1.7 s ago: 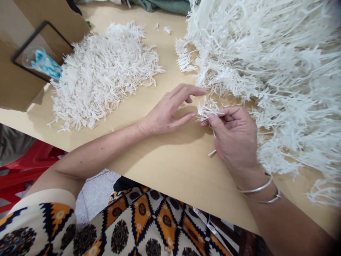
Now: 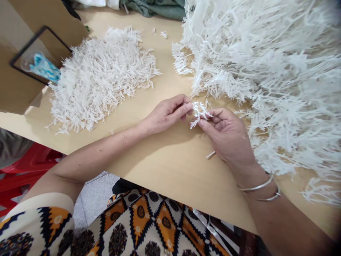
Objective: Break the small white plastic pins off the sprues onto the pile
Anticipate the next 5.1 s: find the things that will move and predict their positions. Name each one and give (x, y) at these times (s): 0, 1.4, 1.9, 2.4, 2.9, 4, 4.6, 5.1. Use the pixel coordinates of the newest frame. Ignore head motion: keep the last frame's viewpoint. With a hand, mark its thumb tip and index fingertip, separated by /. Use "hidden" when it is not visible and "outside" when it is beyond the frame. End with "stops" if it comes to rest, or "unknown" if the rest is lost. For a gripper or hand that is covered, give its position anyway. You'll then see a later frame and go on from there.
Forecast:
white plastic sprue, nearly stripped: (201, 114) (202, 116) (219, 108) (209, 113) (237, 104) (193, 113) (189, 118) (190, 108)
left hand: (196, 105)/(190, 112) (203, 120)/(190, 124) (201, 115)/(185, 122) (205, 123)/(192, 123) (200, 128)/(190, 132) (171, 96)/(175, 89) (186, 100)/(189, 98) (174, 82)/(182, 90)
right hand: (195, 122)/(203, 117) (202, 116)/(204, 124) (214, 106)/(218, 116) (205, 116)/(205, 123) (230, 103)/(227, 112) (186, 141)/(170, 134) (183, 148)/(166, 135) (179, 166)/(164, 150)

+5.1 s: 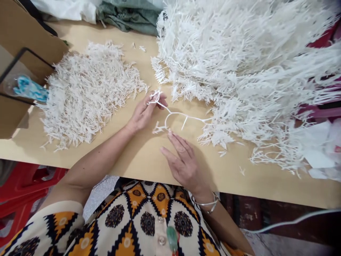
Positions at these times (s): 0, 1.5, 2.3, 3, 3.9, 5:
white plastic sprue, nearly stripped: (173, 114) (250, 54) (152, 103) (96, 94) hidden (179, 124)
left hand: (159, 97)/(165, 100) (178, 121)/(178, 101) (170, 95)/(174, 110) (121, 70)/(129, 105) unknown
right hand: (172, 158)/(159, 149) (257, 32)/(247, 51) (199, 121)/(205, 101) (201, 128)/(203, 107) (184, 126)/(180, 113) (194, 131)/(195, 114)

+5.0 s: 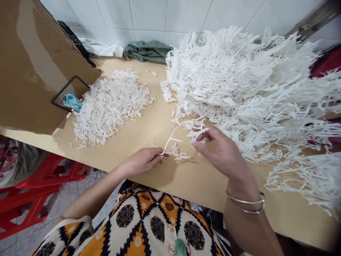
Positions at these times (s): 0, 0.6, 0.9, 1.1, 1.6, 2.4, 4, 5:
white plastic sprue, nearly stripped: (178, 135) (173, 130) hidden hidden hidden hidden hidden hidden
bunch of white plastic sprues full of pins: hidden hidden (198, 135) (198, 135) (206, 136) (206, 133) (171, 131) (162, 131)
left hand: (163, 158)/(168, 158) (159, 150)/(166, 141) (153, 129)/(157, 127) (161, 132)/(165, 132) (187, 136)/(193, 131) (189, 134)/(193, 130) (159, 127)/(164, 124) (151, 117)/(151, 120)
right hand: (190, 142)/(193, 127) (170, 140)/(164, 139) unknown

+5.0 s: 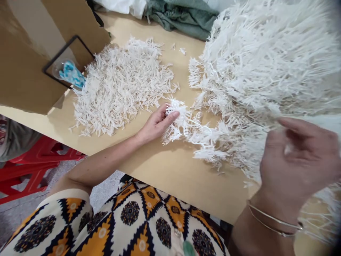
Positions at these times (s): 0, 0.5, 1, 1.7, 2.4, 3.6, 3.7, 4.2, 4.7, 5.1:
bunch of white plastic sprues full of pins: (194, 134) (180, 129) (192, 142) (192, 147) (187, 152) (186, 152) (187, 153) (187, 151) (184, 150) (180, 149)
left hand: (180, 113)/(176, 114) (153, 89)/(153, 103) (178, 115)/(179, 117) (191, 138)/(182, 135) (190, 144)/(187, 125) (190, 132)/(186, 133) (190, 131)/(184, 133) (189, 129)/(182, 130) (189, 129)/(184, 131) (186, 127)/(182, 129)

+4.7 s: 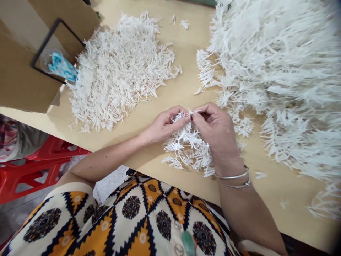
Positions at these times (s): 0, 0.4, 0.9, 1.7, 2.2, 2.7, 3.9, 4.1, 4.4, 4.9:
bunch of white plastic sprues full of pins: (188, 142) (183, 141) (186, 144) (194, 147) (197, 147) (197, 151) (189, 146) (193, 154) (188, 148) (189, 146)
left hand: (193, 119)/(187, 122) (188, 117)/(184, 120) (189, 115)/(181, 120) (195, 126)/(191, 130) (193, 121)/(189, 124) (200, 136)/(200, 120) (195, 123)/(188, 131) (198, 135)/(190, 140) (190, 115)/(187, 128) (189, 112)/(184, 125)
right hand: (193, 115)/(194, 116) (187, 109)/(190, 111) (188, 91)/(191, 82) (196, 96)/(199, 101) (196, 120)/(193, 113) (197, 118)/(207, 110) (190, 101)/(198, 104) (186, 93)/(192, 94) (194, 90)/(189, 96) (192, 102)/(198, 104)

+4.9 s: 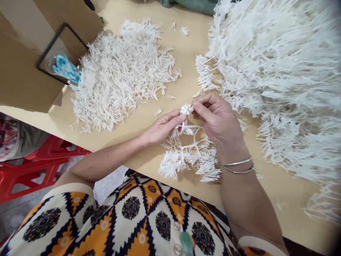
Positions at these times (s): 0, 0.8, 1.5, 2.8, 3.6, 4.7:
right hand: (191, 104)/(197, 107) (190, 88)/(193, 94) (189, 103)/(191, 107) (180, 104)/(188, 106) (186, 113)/(188, 111) (183, 117)/(186, 109)

